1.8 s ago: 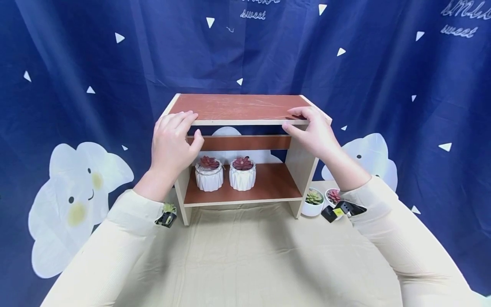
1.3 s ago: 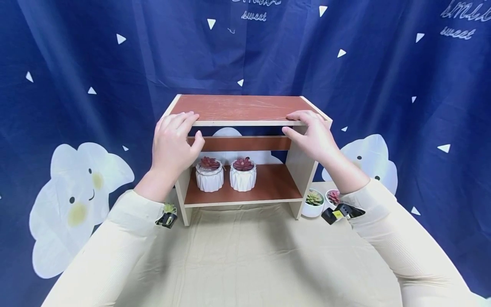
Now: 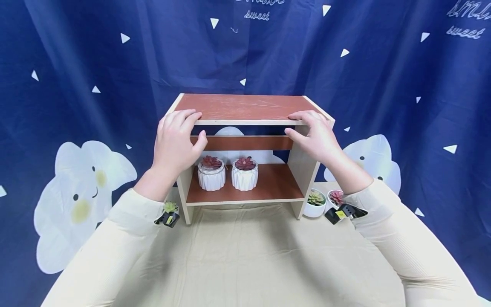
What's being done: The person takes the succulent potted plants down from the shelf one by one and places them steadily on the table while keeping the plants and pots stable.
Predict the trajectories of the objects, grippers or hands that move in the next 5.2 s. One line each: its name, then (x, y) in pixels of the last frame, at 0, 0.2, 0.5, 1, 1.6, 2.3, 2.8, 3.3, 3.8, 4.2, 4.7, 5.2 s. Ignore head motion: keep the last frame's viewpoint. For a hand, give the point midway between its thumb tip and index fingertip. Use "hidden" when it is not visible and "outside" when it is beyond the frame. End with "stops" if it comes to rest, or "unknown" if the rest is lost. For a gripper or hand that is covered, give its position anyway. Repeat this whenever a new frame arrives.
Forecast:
left hand: (199, 122) (199, 122) (196, 124) (198, 130) (203, 145) (208, 156) (209, 158) (207, 159) (208, 160) (207, 160) (207, 162) (209, 165)

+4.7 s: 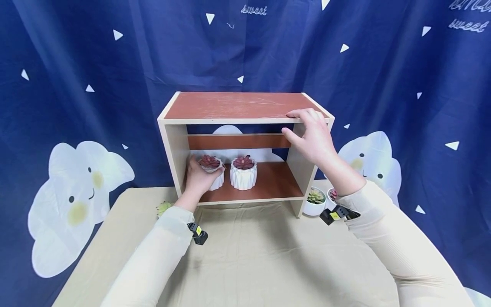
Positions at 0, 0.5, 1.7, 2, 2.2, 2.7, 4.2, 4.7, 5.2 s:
white ribbed pot with red succulent: (210, 173) (210, 173) (209, 175) (209, 177) (209, 178) (210, 180) (200, 195) (188, 204) (180, 210)
left hand: (205, 162) (206, 164) (207, 167) (207, 169) (207, 170) (207, 172) (198, 187) (187, 196) (177, 203)

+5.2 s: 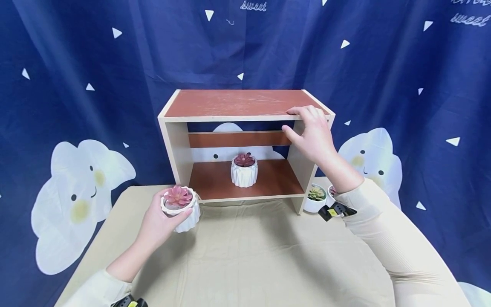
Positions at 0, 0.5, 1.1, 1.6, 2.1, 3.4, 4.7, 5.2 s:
white ribbed pot with red succulent: (181, 208) (167, 206) (157, 202) (149, 199) (143, 200) (137, 206) (142, 211) (142, 212)
left hand: (178, 200) (163, 199) (152, 195) (143, 192) (138, 192) (131, 198) (135, 205) (135, 207)

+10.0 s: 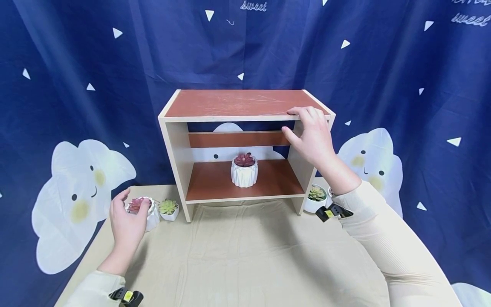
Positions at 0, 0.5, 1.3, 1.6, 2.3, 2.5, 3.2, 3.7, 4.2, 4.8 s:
left hand: (134, 195) (137, 186) (146, 165) (148, 157) (153, 137) (155, 132) (168, 116) (186, 114) (196, 114) (203, 115)

